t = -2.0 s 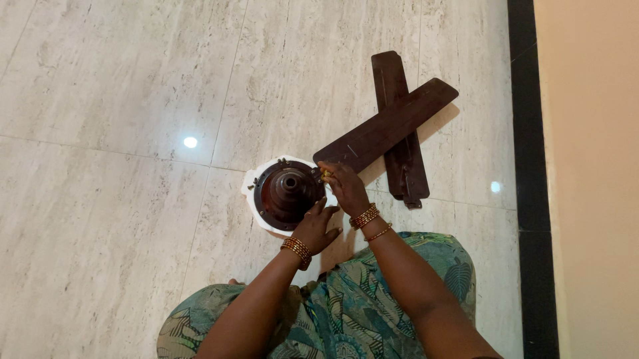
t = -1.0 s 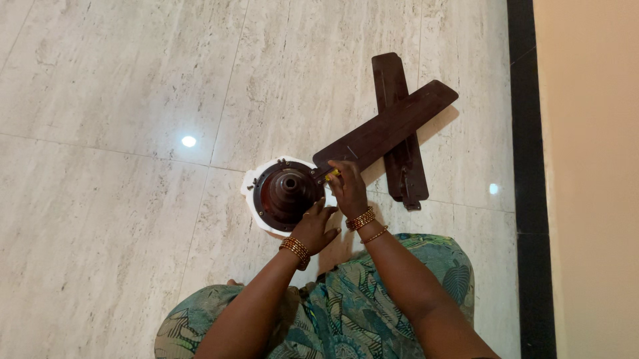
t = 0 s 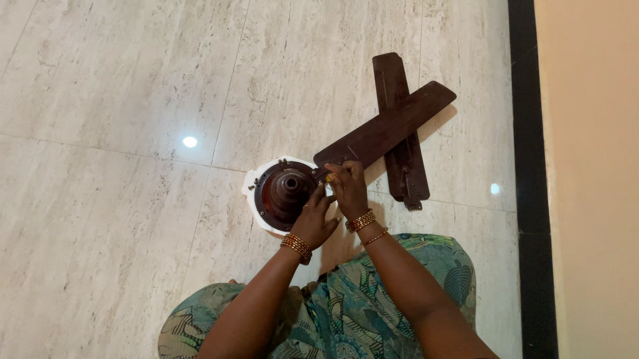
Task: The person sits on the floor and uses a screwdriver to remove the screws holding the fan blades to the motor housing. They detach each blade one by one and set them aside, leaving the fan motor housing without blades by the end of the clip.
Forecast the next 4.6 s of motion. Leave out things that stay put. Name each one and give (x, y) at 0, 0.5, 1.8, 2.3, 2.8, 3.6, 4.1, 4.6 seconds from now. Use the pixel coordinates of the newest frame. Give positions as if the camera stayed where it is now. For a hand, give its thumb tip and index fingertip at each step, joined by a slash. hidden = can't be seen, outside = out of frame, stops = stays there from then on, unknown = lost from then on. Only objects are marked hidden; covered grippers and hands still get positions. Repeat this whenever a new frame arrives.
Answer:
left hand: (339, 220)/(334, 195) (339, 218)/(336, 195) (324, 197)/(326, 189) (319, 188)/(318, 172) (320, 184)/(315, 176) (317, 185)/(315, 173) (317, 184)/(316, 178) (318, 185)/(315, 179)

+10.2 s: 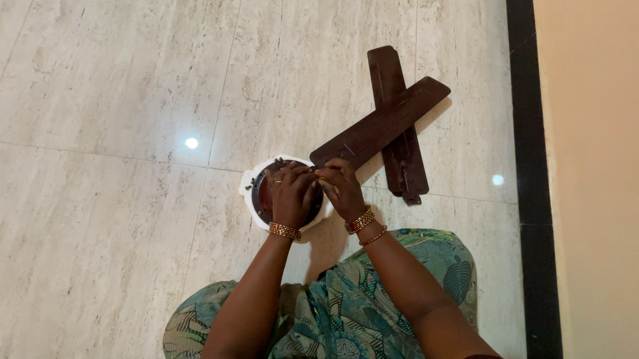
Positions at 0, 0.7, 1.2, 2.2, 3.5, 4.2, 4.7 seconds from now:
yellow-handled screwdriver: (319, 177) (322, 176) (318, 182) (223, 167) (242, 162) (319, 198) (337, 163)
left hand: (313, 185)/(315, 176) (310, 186)/(315, 176) (319, 187)/(318, 174) (234, 164)/(233, 154) (254, 165)/(250, 151) (323, 208)/(324, 197) (279, 179)/(276, 163)
right hand: (322, 181)/(320, 170) (325, 177)/(326, 167) (326, 185)/(327, 176) (318, 180)/(320, 176) (331, 201)/(333, 193) (317, 210)/(310, 190) (346, 166)/(344, 153)

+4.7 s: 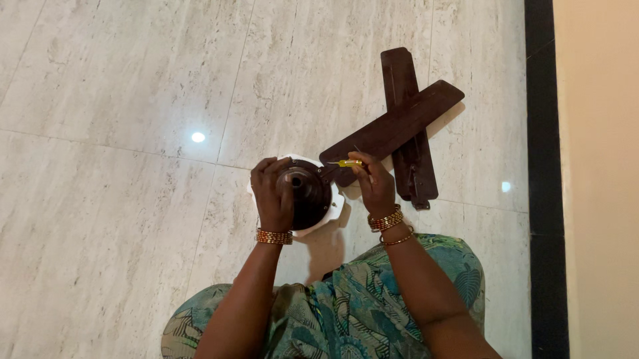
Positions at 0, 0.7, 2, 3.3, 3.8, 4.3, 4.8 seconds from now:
yellow-handled screwdriver: (346, 164) (329, 168) (327, 167) (326, 169) (329, 169) (324, 167) (319, 173)
left hand: (288, 176)/(286, 160) (309, 185)/(306, 166) (294, 180)/(292, 164) (294, 180)/(294, 166) (304, 182)/(303, 167) (319, 182)/(318, 166) (318, 174)/(312, 169)
right hand: (355, 166)/(354, 153) (335, 171)/(332, 158) (328, 167)/(323, 152) (328, 169)/(324, 155) (334, 172)/(324, 157) (329, 173)/(324, 159) (326, 176)/(320, 165)

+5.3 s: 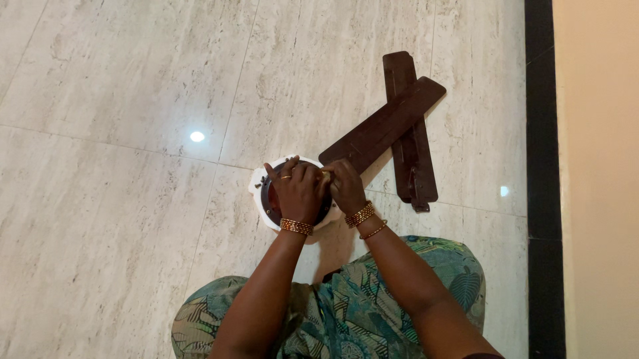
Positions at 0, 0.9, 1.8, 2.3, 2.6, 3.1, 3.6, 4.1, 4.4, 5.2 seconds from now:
yellow-handled screwdriver: (326, 176) (323, 174) (324, 170) (321, 177) (326, 166) (334, 166) stops
left hand: (325, 176)/(316, 173) (319, 176)/(322, 168) (317, 177)/(318, 164) (320, 180)/(318, 171) (319, 175)/(317, 166) (308, 177)/(307, 168) stops
right hand: (329, 178)/(325, 168) (328, 176)/(322, 156) (327, 175)/(320, 160) (327, 184)/(320, 169) (330, 171)/(329, 154) (335, 165)/(335, 155) (336, 166)/(332, 157) (337, 168)/(335, 156) (336, 168)/(333, 160) (339, 167)/(335, 154)

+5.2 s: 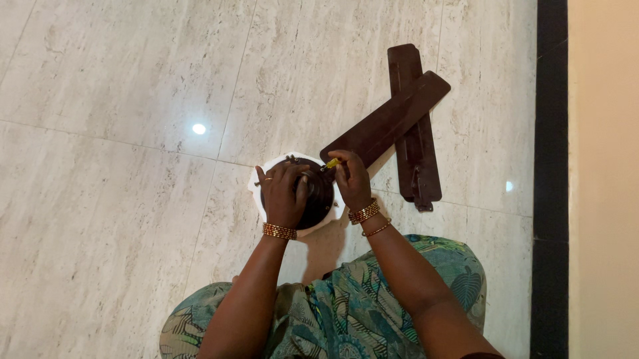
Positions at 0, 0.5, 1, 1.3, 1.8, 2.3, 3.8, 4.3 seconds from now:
yellow-handled screwdriver: (332, 164) (333, 164) (331, 164) (333, 163) (332, 163) (328, 162) (314, 172) (314, 173)
right hand: (338, 166)/(334, 153) (338, 166)/(335, 153) (334, 166)/(333, 153) (344, 167)/(334, 150) (341, 165)/(336, 151) (334, 167)/(333, 153) (322, 196)/(314, 182) (317, 209)/(313, 181)

